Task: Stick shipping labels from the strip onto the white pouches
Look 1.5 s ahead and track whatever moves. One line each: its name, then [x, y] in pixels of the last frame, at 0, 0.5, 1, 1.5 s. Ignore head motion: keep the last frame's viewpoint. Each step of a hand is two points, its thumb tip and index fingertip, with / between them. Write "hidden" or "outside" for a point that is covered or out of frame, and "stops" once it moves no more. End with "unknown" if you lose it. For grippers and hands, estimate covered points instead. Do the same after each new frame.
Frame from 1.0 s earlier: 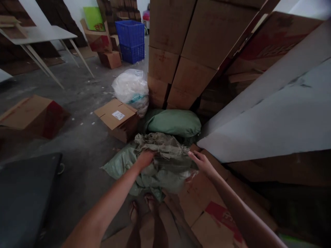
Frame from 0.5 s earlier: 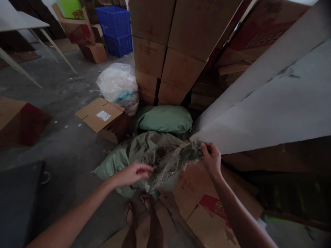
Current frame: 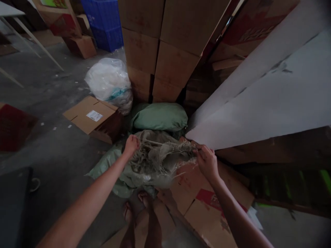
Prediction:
frayed grey-green woven sack: [158, 158] [152, 153] [145, 162] [139, 158]
left hand: [136, 132]/[138, 137] [71, 102]/[77, 103] [63, 157]/[69, 150] [100, 152]/[98, 142]
right hand: [195, 151]/[195, 151] [222, 161]/[222, 162] [148, 182]/[142, 181] [148, 141]/[155, 133]

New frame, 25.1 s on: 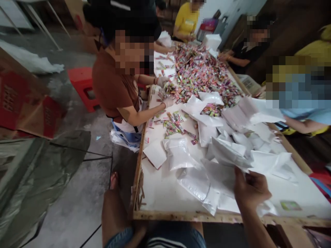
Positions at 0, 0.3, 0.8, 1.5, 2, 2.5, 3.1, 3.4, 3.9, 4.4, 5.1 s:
white pouch: [232, 154] [231, 161] [179, 199] [147, 203] [146, 202] [155, 202] [155, 198] stops
white pouch: [199, 185] [199, 185] [207, 203] [182, 200] [188, 198] [183, 199] stops
white pouch: hidden hidden [231, 175] [231, 175] [233, 173] [219, 201] [215, 199] stops
strip of shipping labels: [156, 153] [156, 153] [156, 153] [156, 153] [156, 153] [156, 153] [155, 159] [154, 161] [144, 149] [150, 163] [146, 162]
right hand: [236, 168]/[246, 174] [231, 185]/[234, 184] [203, 240]/[198, 224] [214, 239]/[204, 231] [210, 183]/[217, 173] [223, 193]/[226, 193] [188, 186]/[184, 182] [174, 174]/[172, 173] [154, 167]/[160, 148] [155, 150]/[147, 149] unknown

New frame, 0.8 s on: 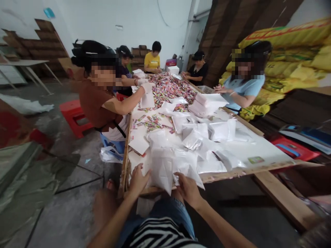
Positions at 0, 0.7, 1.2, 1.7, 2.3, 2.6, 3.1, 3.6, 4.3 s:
white pouch: [162, 171] [136, 182] [135, 182] [142, 179] stops
white pouch: [186, 169] [165, 171] [170, 168] [165, 169] stops
white pouch: [193, 138] [193, 138] [195, 137] [191, 160] stops
strip of shipping labels: [140, 143] [140, 143] [140, 143] [140, 143] [139, 147] [138, 148] [129, 142] [135, 151] [128, 143]
left hand: [153, 171]/[147, 168] [148, 186]/[152, 189] [165, 185]/[167, 166] [154, 159]/[151, 150] [135, 144]/[133, 147] [130, 142]/[131, 145] [119, 136]/[118, 138] [128, 151]/[130, 151] [122, 154]/[121, 153]
right hand: [179, 184]/[174, 174] [188, 183]/[180, 180] [185, 153]/[188, 144] [191, 152]/[196, 154] [161, 149]/[160, 150] [152, 147]/[152, 150] [139, 153]/[143, 138] [137, 138]/[131, 139] unknown

